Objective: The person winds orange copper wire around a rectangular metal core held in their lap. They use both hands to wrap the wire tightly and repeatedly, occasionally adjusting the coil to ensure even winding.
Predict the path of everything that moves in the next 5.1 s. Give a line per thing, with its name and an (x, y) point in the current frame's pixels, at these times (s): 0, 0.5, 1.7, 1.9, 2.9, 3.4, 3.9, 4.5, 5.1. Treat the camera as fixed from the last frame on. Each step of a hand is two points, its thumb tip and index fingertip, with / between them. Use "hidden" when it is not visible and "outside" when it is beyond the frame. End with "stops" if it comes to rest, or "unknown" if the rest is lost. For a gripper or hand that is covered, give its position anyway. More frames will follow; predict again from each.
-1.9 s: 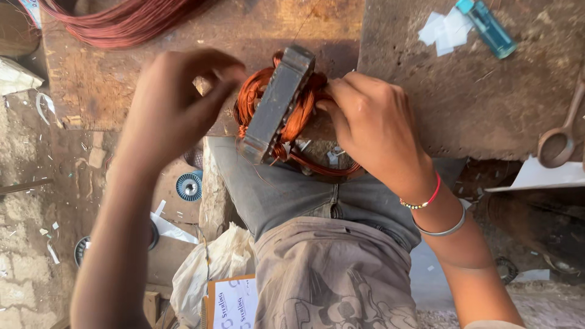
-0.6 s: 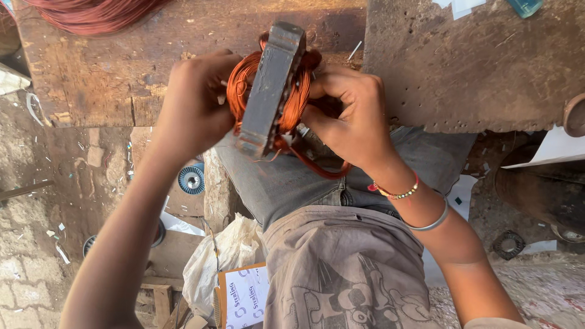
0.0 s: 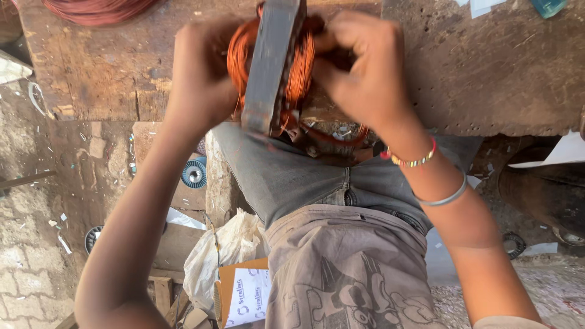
metal stator core with copper windings: (272, 64) (267, 54) (271, 65) (269, 66) (259, 80) (258, 83) (259, 82) (283, 77) (291, 79)
left hand: (272, 57)/(268, 39) (251, 58)/(259, 28) (249, 81)/(260, 57) (255, 83)/(266, 62) (248, 94)/(255, 77) (251, 93)/(253, 84) (252, 82)/(243, 79) (261, 81)/(258, 72) (268, 78)/(267, 66)
right hand: (317, 58)/(317, 53) (311, 71)/(311, 59) (284, 95)/(287, 63) (290, 97)/(292, 70) (284, 104)/(281, 82) (291, 104)/(285, 83) (293, 102)/(287, 81) (325, 109)/(308, 103) (325, 119)/(307, 106)

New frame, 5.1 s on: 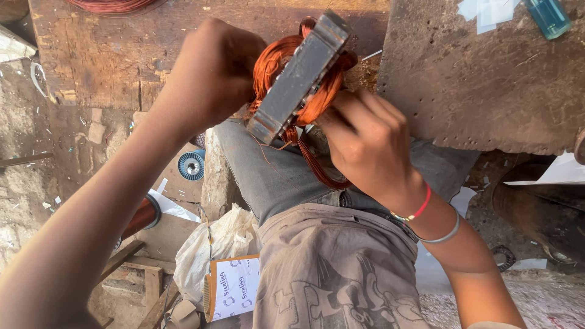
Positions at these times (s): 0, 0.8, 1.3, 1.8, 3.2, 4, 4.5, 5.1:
metal stator core with copper windings: (299, 79) (298, 78) (297, 78) (296, 80) (304, 96) (304, 96) (304, 96) (304, 90)
small white insulation paper piece: hidden hidden hidden hidden (469, 97) (366, 224) (359, 221) hidden
left hand: (276, 77)/(275, 66) (273, 82)/(270, 72) (257, 81)/(258, 80) (284, 158)/(258, 88) (213, 168)/(208, 161) (358, 226)/(361, 217) (337, 229)/(336, 213) (262, 92)/(272, 85)
right hand: (329, 121)/(313, 107) (334, 125)/(319, 111) (333, 128)/(318, 115) (336, 132)/(323, 117) (455, 128)/(471, 96) (378, 223)/(383, 215) (371, 214)/(373, 203) (333, 115)/(332, 113)

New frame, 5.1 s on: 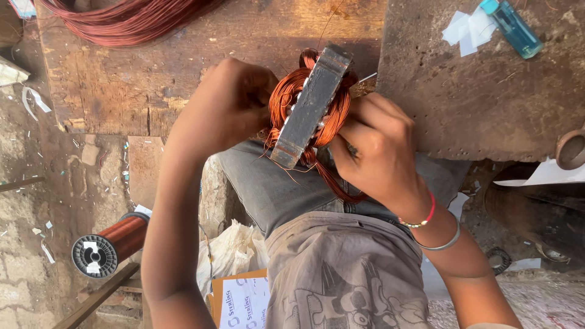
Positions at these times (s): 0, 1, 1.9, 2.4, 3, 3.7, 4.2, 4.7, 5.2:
metal stator core with copper windings: (311, 107) (307, 111) (306, 109) (306, 108) (314, 108) (302, 106) (313, 101) (312, 91) (311, 96)
left hand: (269, 109)/(279, 103) (306, 169)/(270, 112) (312, 167)/(270, 112) (314, 171)/(266, 121) (355, 163)/(342, 150) (340, 161)/(333, 149) (306, 117)/(300, 107) (293, 156)/(293, 117) (302, 111)/(315, 92)
right hand: (337, 129)/(336, 127) (339, 142)/(338, 131) (405, 153)/(373, 138) (354, 181)/(343, 170) (364, 156)/(364, 155) (372, 115)/(356, 113) (352, 98)/(340, 99) (365, 94)/(354, 93) (362, 95)/(357, 98)

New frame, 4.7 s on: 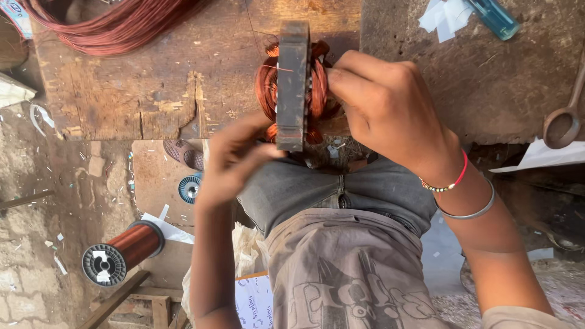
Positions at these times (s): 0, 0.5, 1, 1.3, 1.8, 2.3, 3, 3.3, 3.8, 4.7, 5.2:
metal stator core with copper windings: (292, 87) (292, 92) (297, 94) (296, 95) (300, 98) (296, 102) (295, 103) (294, 100) (266, 97) (299, 96) (289, 93)
left hand: (281, 152)/(277, 114) (286, 107)/(296, 88) (290, 90)/(300, 86) (283, 85)/(290, 89) (285, 90)/(296, 84) (282, 90)/(292, 84) (283, 90)/(290, 89) (282, 90)/(292, 83) (261, 100)/(268, 79) (271, 99)/(283, 87) (286, 95)/(286, 78)
right hand: (342, 85)/(330, 84) (339, 86)/(334, 88) (366, 101)/(358, 93) (346, 112)/(343, 106) (342, 110)/(348, 104) (344, 114)/(345, 111) (446, 223)/(442, 225) (380, 176)/(376, 167) (335, 111)/(309, 101) (336, 103)/(349, 105) (335, 100)/(327, 96)

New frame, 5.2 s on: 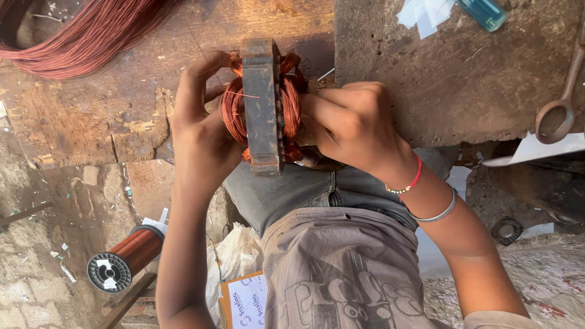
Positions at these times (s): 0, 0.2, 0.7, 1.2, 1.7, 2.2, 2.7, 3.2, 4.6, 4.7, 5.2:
metal stator core with copper windings: (262, 106) (261, 106) (266, 99) (270, 102) (271, 103) (279, 100) (284, 99) (279, 102) (292, 97) (283, 100) (240, 126)
left hand: (260, 109)/(256, 91) (262, 110)/(260, 93) (257, 114)/(255, 82) (257, 111)/(258, 86) (256, 117)/(259, 86) (263, 117)/(268, 86) (265, 115)/(272, 85) (265, 115)/(270, 89) (280, 100)/(278, 78) (269, 100)/(268, 82) (239, 119)/(238, 101)
right hand: (313, 109)/(303, 106) (305, 110)/(303, 109) (311, 108)/(303, 98) (298, 116)/(294, 95) (300, 116)/(302, 99) (294, 120)/(296, 97) (294, 123)/(301, 106) (303, 119)/(301, 103) (315, 116)/(317, 110) (300, 124)/(306, 116) (277, 128)/(269, 117)

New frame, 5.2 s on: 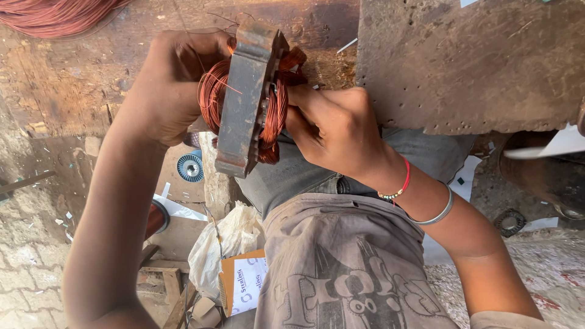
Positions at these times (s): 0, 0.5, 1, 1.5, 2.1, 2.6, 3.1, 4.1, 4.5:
metal stator core with copper windings: (249, 101) (254, 99) (262, 96) (262, 94) (260, 95) (272, 102) (264, 95) (266, 101) (266, 101)
left hand: (248, 93)/(249, 72) (255, 88)/(246, 76) (258, 90)/(249, 75) (259, 89)/(257, 72) (253, 93)/(255, 77) (275, 82)/(272, 52) (271, 91)/(266, 44) (315, 205)/(314, 189) (308, 201)/(307, 191)
right hand: (290, 105)/(282, 93) (302, 113)/(281, 89) (305, 118)/(317, 124) (317, 104)/(312, 108) (302, 104)/(304, 103) (312, 124)/(322, 130) (380, 173)/(382, 165) (332, 197)/(331, 191) (329, 190)/(329, 181)

